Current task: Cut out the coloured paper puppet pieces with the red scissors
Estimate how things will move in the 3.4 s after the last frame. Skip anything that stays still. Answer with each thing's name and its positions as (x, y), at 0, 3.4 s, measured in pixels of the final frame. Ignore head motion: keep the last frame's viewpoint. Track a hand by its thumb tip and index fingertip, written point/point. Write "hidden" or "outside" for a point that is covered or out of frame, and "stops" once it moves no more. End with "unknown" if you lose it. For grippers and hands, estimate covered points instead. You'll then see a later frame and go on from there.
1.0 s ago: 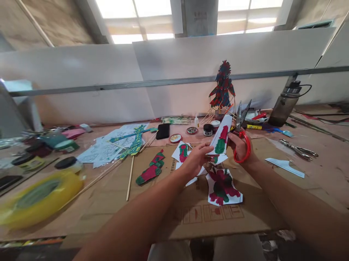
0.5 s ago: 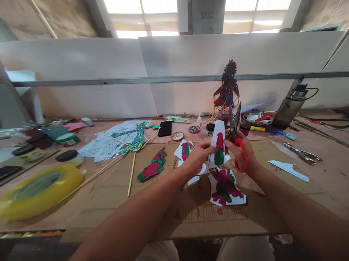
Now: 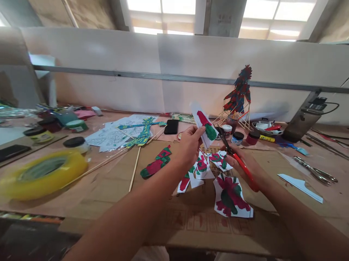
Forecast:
right hand: (223, 156)/(218, 147) (222, 156)/(218, 157)

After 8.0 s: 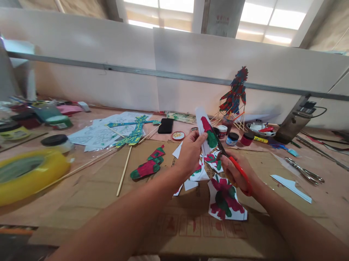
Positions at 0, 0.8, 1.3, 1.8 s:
left hand: (212, 130)/(207, 135) (208, 129)/(199, 137) stops

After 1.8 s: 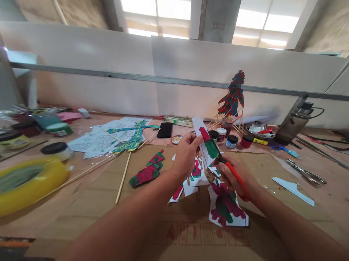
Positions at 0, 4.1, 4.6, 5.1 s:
narrow white paper piece with red and green puppet limb: (207, 141) (211, 148) (211, 148) (206, 148)

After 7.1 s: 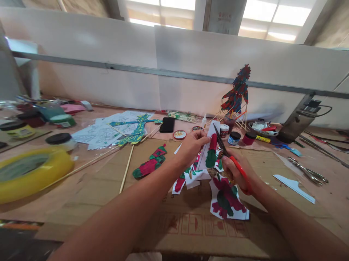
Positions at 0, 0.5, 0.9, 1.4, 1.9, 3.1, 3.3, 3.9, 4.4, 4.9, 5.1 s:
narrow white paper piece with red and green puppet limb: (210, 148) (210, 148) (208, 148) (204, 146) (201, 146) (209, 138) (203, 139) (200, 140) (199, 139) stops
left hand: (213, 140)/(204, 141) (214, 139)/(204, 141) (213, 138)/(206, 140) (211, 137)/(204, 141) (208, 138)/(202, 142) (228, 147)/(221, 141) (218, 137)/(215, 140) (213, 137)/(213, 140) (214, 136)/(212, 140) (213, 134)/(210, 139) (212, 134)/(208, 139)
right hand: (221, 157)/(217, 160) (220, 156)/(218, 160) (221, 157)/(217, 160) (221, 159)/(218, 159) (220, 160)/(218, 160) (225, 152)/(225, 164) unknown

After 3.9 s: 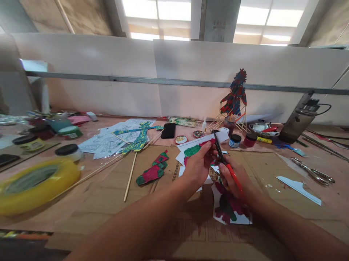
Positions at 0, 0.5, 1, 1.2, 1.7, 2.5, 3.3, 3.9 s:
narrow white paper piece with red and green puppet limb: (200, 145) (199, 143) (199, 142) (198, 141) (199, 137) (199, 133) stops
left hand: (212, 141)/(212, 144) (213, 140)/(211, 144) (212, 138)/(209, 143) (211, 138)/(208, 143) (210, 137)/(206, 143) (210, 137)/(202, 142) (208, 134)/(202, 140) (208, 133)/(202, 139)

